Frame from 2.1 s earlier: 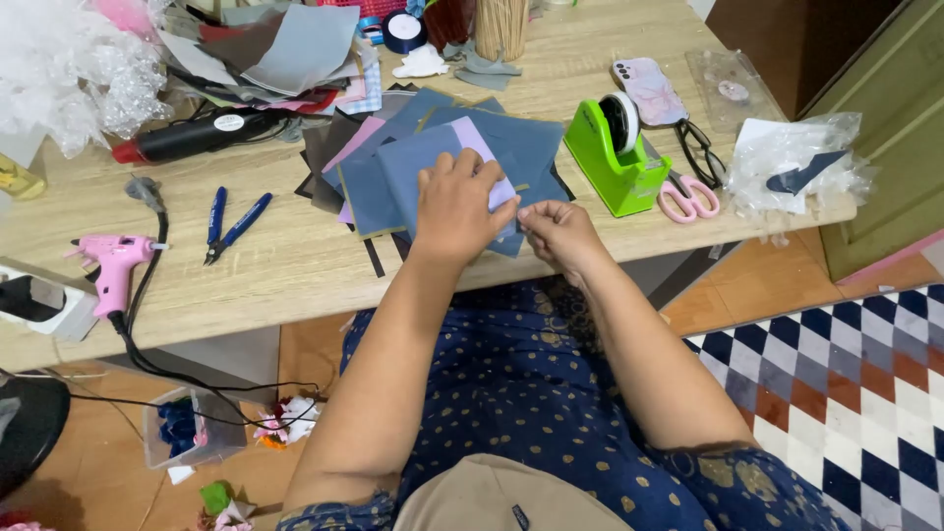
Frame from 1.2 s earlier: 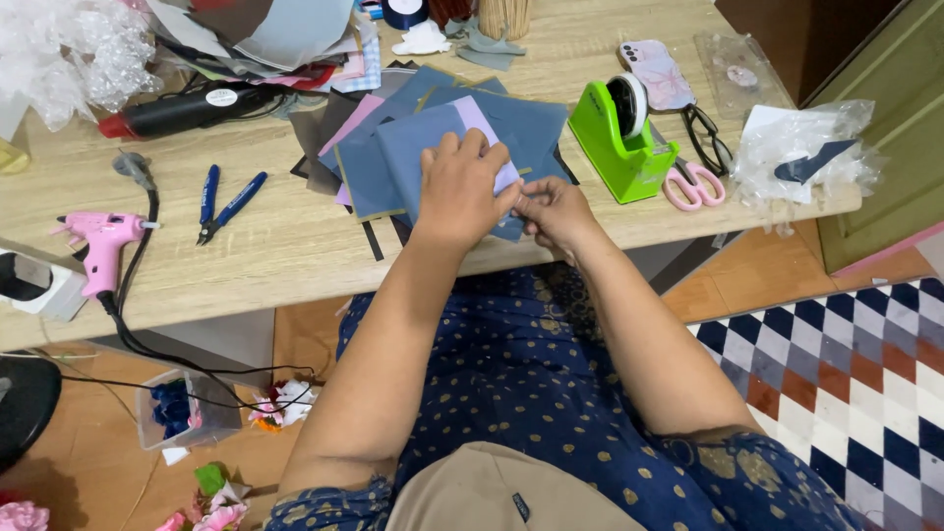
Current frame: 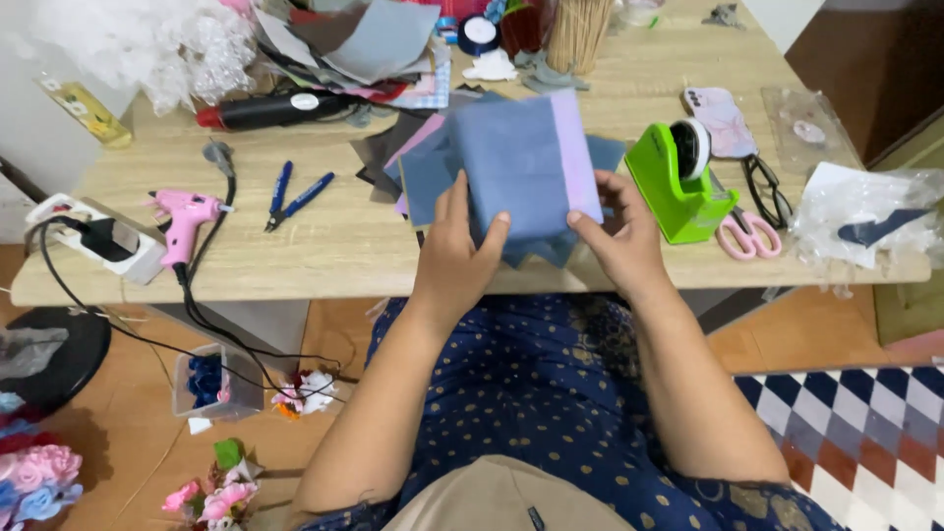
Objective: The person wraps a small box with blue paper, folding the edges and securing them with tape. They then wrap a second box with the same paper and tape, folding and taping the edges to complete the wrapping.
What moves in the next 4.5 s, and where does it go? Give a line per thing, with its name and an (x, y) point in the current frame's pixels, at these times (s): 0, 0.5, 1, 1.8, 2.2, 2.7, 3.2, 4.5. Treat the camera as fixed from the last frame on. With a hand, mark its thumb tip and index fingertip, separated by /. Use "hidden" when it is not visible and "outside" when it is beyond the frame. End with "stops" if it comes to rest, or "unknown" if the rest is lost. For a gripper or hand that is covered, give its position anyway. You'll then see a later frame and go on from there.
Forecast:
small box wrapped in lavender and blue paper: (524, 165) (544, 197) (537, 186) (553, 217) (556, 289) (593, 329) (643, 306) (604, 229)
blue paper sheet with gold edge: (429, 178) (429, 178) (429, 178) (429, 178) (429, 178) (429, 178) (506, 170) (478, 203)
left hand: (505, 217)/(462, 172) (523, 259)/(472, 196) (512, 203)/(488, 200) (528, 267)/(502, 268) (530, 380)/(493, 291) (541, 354)/(538, 292) (454, 234)/(440, 211) (392, 259)/(407, 240)
right hand: (567, 214)/(591, 174) (557, 265)/(596, 202) (562, 200)/(597, 180) (586, 251)/(616, 245) (648, 301)/(608, 277) (636, 333)/(614, 315) (708, 328)/(678, 315) (594, 282)/(708, 219)

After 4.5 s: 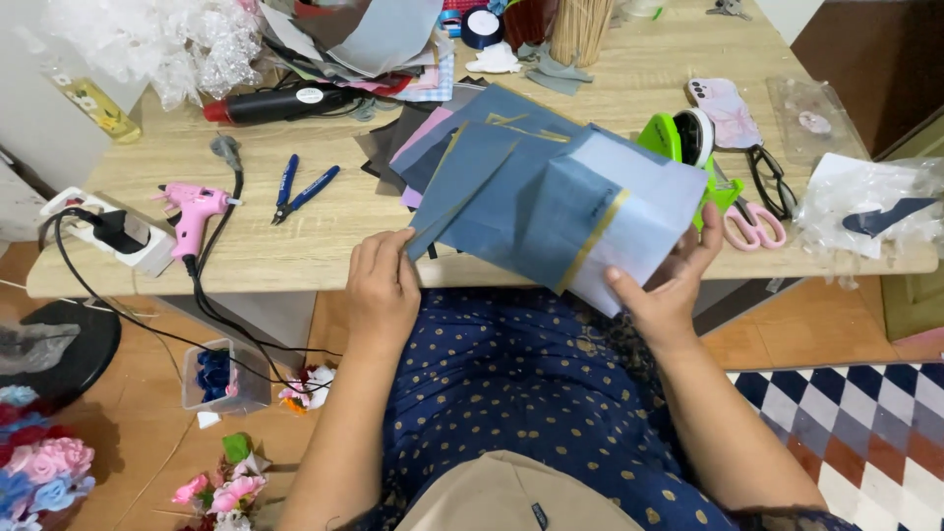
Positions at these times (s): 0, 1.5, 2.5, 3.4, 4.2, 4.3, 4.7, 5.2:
small box wrapped in lavender and blue paper: (609, 218) (534, 210) (533, 199) (536, 200) (527, 210) stops
blue paper sheet with gold edge: (484, 192) (503, 289) (522, 280) (510, 284) (508, 282) (508, 279) (512, 273) (511, 288)
left hand: (398, 250)/(414, 231) (495, 313)/(500, 315) (476, 313)/(495, 292) (471, 314)/(410, 295) (487, 318)/(466, 297) (487, 317)/(465, 294) (494, 325)/(444, 266) (493, 325)/(459, 244)
right hand: (599, 272)/(713, 208) (544, 264)/(613, 171) unknown

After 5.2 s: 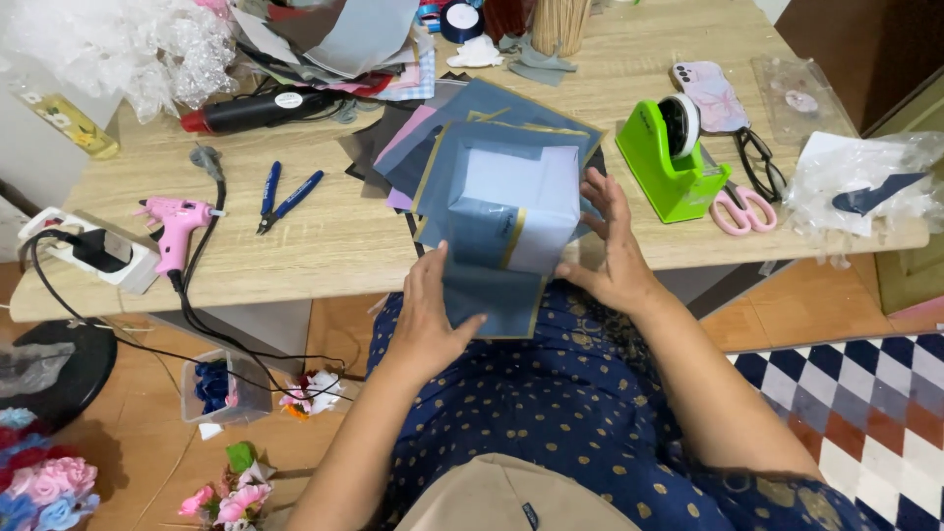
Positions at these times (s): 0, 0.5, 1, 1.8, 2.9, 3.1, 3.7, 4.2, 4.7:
blue paper sheet with gold edge: (494, 286) (493, 289) (492, 290) (494, 261) (510, 254) (510, 253) (513, 255) (512, 251) (497, 260)
left hand: (482, 323)/(442, 243) (459, 335)/(435, 255) (493, 256)/(430, 131) (488, 252)/(456, 146) (492, 241)/(511, 197) (491, 237)/(507, 197) (490, 236)/(508, 199) (500, 239)/(505, 202) (500, 248)/(505, 209)
right hand: (552, 268)/(612, 173) (551, 330)/(552, 304) (529, 343)/(513, 327) (539, 263)/(545, 262) (545, 241)/(549, 240) (543, 241)/(547, 240) (536, 236)/(543, 235) (590, 194)/(603, 154) (536, 201)/(539, 175)

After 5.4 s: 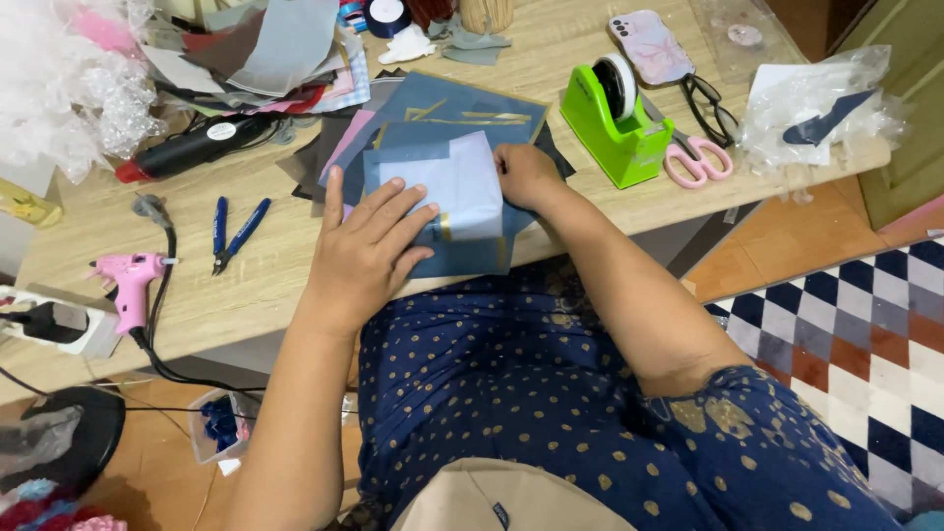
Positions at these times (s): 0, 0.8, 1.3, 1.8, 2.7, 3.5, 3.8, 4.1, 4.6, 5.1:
piece of clear tape: hidden hidden hidden hidden (652, 131) (512, 237) (491, 229) (497, 220) (504, 206) hidden
left hand: (440, 248)/(438, 206) (433, 231)/(434, 197) (427, 221)/(431, 192) stops
right hand: (491, 172)/(500, 177) (470, 160)/(473, 144) (506, 150)/(503, 125) (685, 87)/(696, 86) (658, 133)/(664, 145) (510, 243)/(512, 191) (490, 240)/(494, 209) (498, 227)/(505, 200) (501, 206)/(523, 177) (509, 187)/(525, 146)

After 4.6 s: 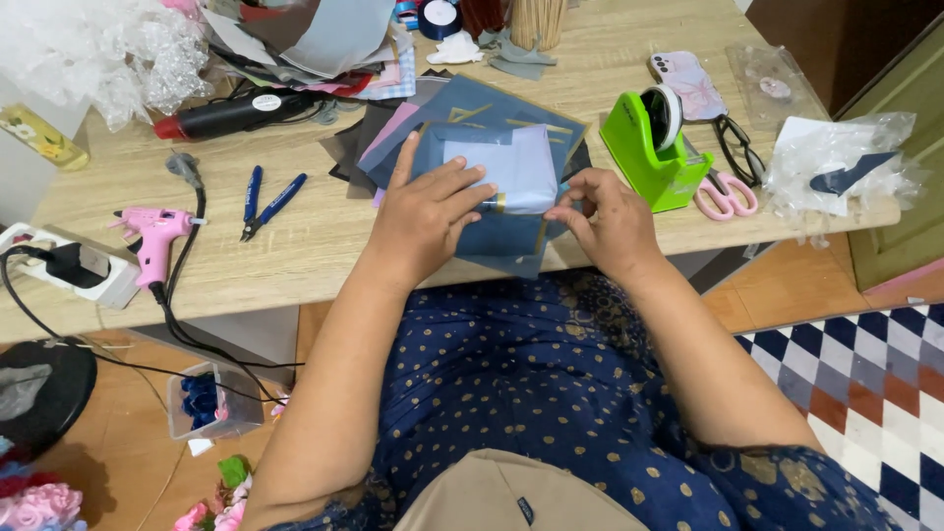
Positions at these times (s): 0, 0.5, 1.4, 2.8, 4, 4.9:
small box wrapped in lavender and blue paper: (497, 176) (497, 175) (494, 175) (490, 175) (492, 169) (492, 155)
blue paper sheet with gold edge: (501, 240) (501, 240) (492, 239) (490, 238) (494, 230) (500, 217)
left hand: (485, 211)/(493, 190) (484, 215)/(494, 193) (469, 234)/(466, 158) (446, 230)/(456, 179) (454, 210)/(455, 174) (466, 202)/(468, 165)
right hand: (548, 210)/(575, 184) (554, 194)/(575, 158) (521, 214)/(526, 184) (516, 212)/(523, 186) (656, 191)/(740, 138) (687, 145)/(686, 152)

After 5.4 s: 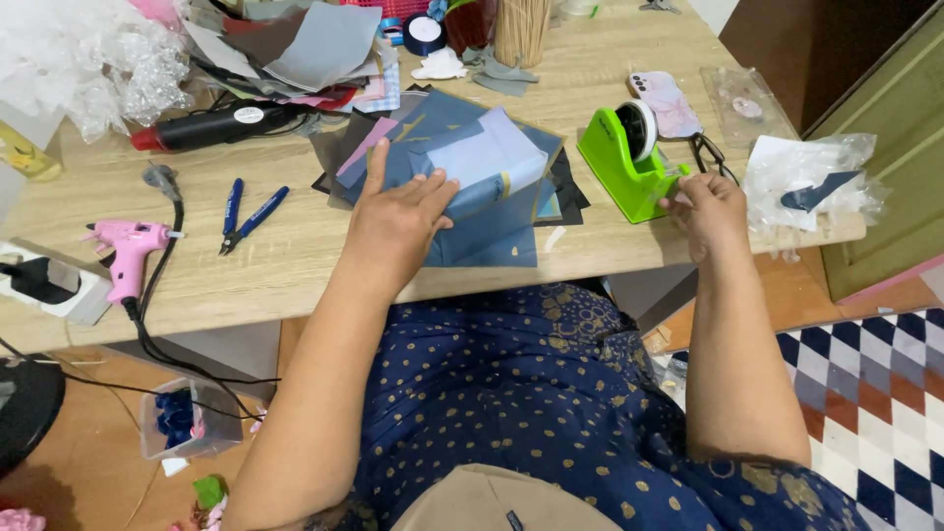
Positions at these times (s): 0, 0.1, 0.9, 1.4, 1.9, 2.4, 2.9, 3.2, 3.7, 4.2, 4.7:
blue paper sheet with gold edge: (485, 232) (484, 232) (486, 237) (486, 238) (501, 221) (469, 216) (465, 216) (466, 226) (461, 236) (472, 238) (476, 248)
piece of clear tape: (671, 171) (671, 171) (672, 187) (554, 244) (447, 253) (452, 236) (456, 230) hidden hidden hidden hidden
left hand: (453, 221)/(453, 185) (454, 220)/(454, 185) (452, 219)/(456, 187) (453, 218)/(460, 186) (452, 219)/(461, 187) (451, 219)/(459, 188) (452, 221)/(459, 188) (450, 219)/(456, 188) (432, 225)/(455, 184) (393, 214)/(380, 169) (420, 190)/(411, 178)
right hand: (685, 178)/(688, 184) (684, 177)/(686, 183) (687, 189)/(682, 194) (554, 241)/(554, 232) (436, 252)/(465, 248) (438, 236)/(473, 238) (448, 232)/(481, 224) (448, 240)/(495, 223) (471, 247)/(509, 234) (541, 173)/(570, 142) (516, 229)/(555, 174)

